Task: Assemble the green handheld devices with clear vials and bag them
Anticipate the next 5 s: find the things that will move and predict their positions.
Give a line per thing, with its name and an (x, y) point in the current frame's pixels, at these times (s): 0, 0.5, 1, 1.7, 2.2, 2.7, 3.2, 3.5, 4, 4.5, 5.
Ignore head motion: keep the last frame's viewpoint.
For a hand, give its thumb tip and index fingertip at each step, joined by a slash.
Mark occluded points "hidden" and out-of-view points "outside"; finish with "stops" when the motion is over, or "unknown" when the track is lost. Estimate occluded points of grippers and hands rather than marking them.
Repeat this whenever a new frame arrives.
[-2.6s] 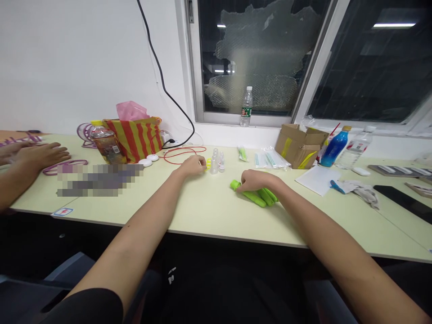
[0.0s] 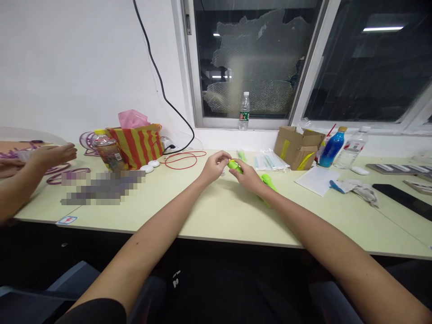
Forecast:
green plastic handle: (238, 170) (242, 171) (245, 174) (244, 174) (253, 169) (250, 173) (246, 180) (250, 177) (252, 170) (254, 172) (250, 179)
yellow plastic ring: (229, 163) (231, 162) (234, 161) (233, 167) (244, 157) (241, 161) (238, 173) (241, 169) (242, 158) (243, 164) (243, 174)
left hand: (228, 161)/(230, 160) (228, 159)/(228, 154) (229, 159)/(226, 155) (227, 164)/(226, 146) (229, 163)/(230, 146) (228, 164)/(232, 142) (230, 170)/(235, 146) (230, 169)/(235, 146) (231, 167)/(231, 148) (232, 165)/(233, 140) (235, 170)/(233, 139)
right hand: (231, 170)/(229, 161) (231, 163)/(231, 163) (238, 155)/(238, 160) (231, 171)/(234, 176) (249, 151)/(245, 166) (242, 158)/(242, 170) (238, 176)/(245, 183) (243, 170)/(245, 180) (248, 148)/(243, 165) (246, 160)/(242, 172) (243, 178)/(242, 184)

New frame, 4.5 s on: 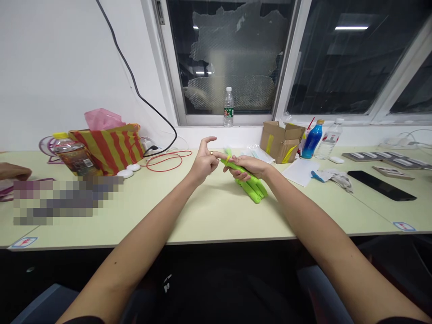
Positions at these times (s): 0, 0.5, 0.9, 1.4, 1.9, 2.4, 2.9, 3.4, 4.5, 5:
green plastic handle: (239, 169) (235, 176) (235, 177) (231, 177) (235, 171) (233, 170) (235, 171) (239, 171) (235, 174) (230, 181)
yellow plastic ring: (227, 162) (228, 172) (225, 173) (224, 173) (225, 166) (225, 161) (227, 159) (233, 157) (230, 161) (222, 168)
small clear insert with red dot: hidden hidden hidden hidden hidden hidden hidden (208, 170) (211, 168) (212, 159)
left hand: (216, 164)/(216, 138) (220, 169)/(217, 137) (217, 167)/(217, 141) (218, 162)/(224, 160) (224, 166)/(226, 163) (229, 165)/(229, 156) (224, 160)/(220, 159) (195, 158)/(199, 154) (210, 165)/(215, 163) (207, 151)/(204, 143)
right hand: (230, 158)/(227, 170) (229, 177)/(228, 182) (229, 177)/(227, 184) (225, 181)/(231, 181) (226, 172)/(228, 170) (226, 166)/(230, 172) (229, 160)/(229, 166) (236, 150)/(227, 160) (232, 156)/(226, 161) (221, 170)/(216, 160)

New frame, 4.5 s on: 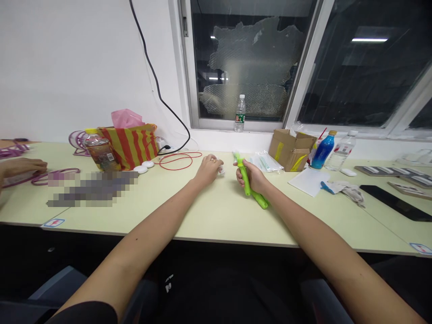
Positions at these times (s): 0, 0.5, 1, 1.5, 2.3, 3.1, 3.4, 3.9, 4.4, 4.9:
green plastic handle: (244, 177) (239, 184) (238, 184) (239, 182) (240, 179) (239, 184) (237, 183) (236, 180) (234, 179) (233, 179)
yellow plastic ring: (240, 165) (232, 171) (230, 172) (232, 169) (236, 166) (232, 171) (231, 171) stops
small clear insert with red dot: (221, 170) (224, 161) (226, 162) (229, 159) (233, 157) (227, 165) (226, 163) (227, 160) stops
clear plastic vial cap: hidden hidden hidden hidden (211, 175) (214, 152) (221, 155) (225, 155) stops
left hand: (220, 167)/(224, 166) (220, 154)/(217, 146) (225, 157)/(222, 153) (223, 157)/(224, 150) (216, 177)/(208, 171) (221, 156)/(220, 156) (227, 161)/(225, 159) (231, 164)/(228, 162) (227, 162)/(227, 158) (229, 161)/(227, 156)
right hand: (243, 160)/(236, 165) (232, 173)/(227, 163) (230, 174)/(225, 166) (233, 170)/(229, 164) (236, 167)/(233, 164) (230, 173)/(229, 172) (229, 170)/(230, 171) (226, 177)/(235, 171) (230, 168)/(229, 173) (229, 169)/(228, 174)

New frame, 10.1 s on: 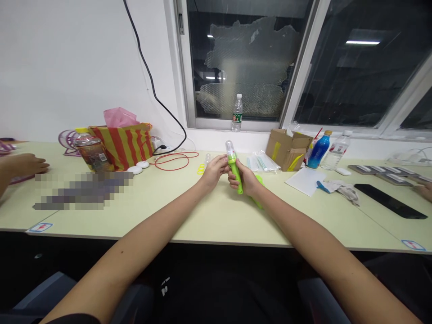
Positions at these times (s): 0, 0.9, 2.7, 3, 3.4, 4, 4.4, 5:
green plastic handle: (236, 175) (269, 159) (252, 156) (252, 161) (252, 169) (263, 166) (270, 163) (250, 160)
yellow plastic ring: (232, 160) (272, 147) hidden hidden (257, 157) (269, 154) (275, 152) (260, 154)
clear plastic vial cap: (229, 148) (276, 136) (253, 144) (253, 146) (262, 145) (274, 142) (281, 139) (273, 148)
clear plastic packaging bag: hidden (261, 159) (253, 168) (241, 164) (227, 162) (224, 178) stops
left hand: (229, 159)/(230, 158) (263, 167)/(258, 164) (241, 184)/(241, 161) (246, 179)/(235, 158) (230, 173)/(227, 154) (228, 187)/(228, 169) (230, 187)/(227, 171) (226, 181)/(223, 170)
right hand: (237, 158)/(230, 170) (272, 147)/(266, 151) (252, 157)/(246, 160) (246, 158)/(242, 158) (253, 157)/(254, 154) (278, 141)/(266, 148) (281, 139)/(274, 147) (265, 147)/(267, 151)

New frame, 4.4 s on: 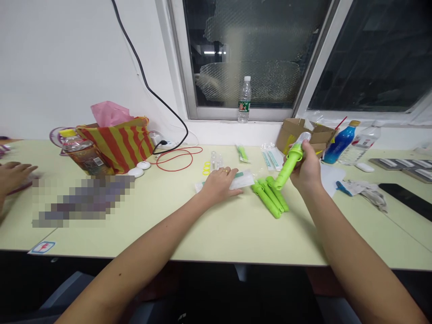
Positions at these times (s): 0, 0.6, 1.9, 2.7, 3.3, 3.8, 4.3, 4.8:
green plastic handle: (288, 167) (264, 163) (241, 174) (241, 173) (241, 173) (240, 175) (238, 175) (233, 176)
yellow plastic ring: (296, 154) (276, 156) (249, 170) (250, 170) (249, 170) (249, 172) (246, 172) (240, 174)
clear plastic vial cap: (304, 139) (293, 149) (264, 162) (264, 162) (264, 162) (264, 165) (261, 167) (254, 167)
left hand: (241, 192)/(236, 174) (236, 185)/(232, 172) (238, 182)/(232, 173) stops
right hand: (305, 139)/(294, 148) (283, 149)/(285, 152) (258, 165)/(256, 165) (259, 167)/(256, 163) (258, 168)/(256, 164) (259, 171)/(257, 163) (257, 170)/(254, 164) (263, 162)/(255, 164)

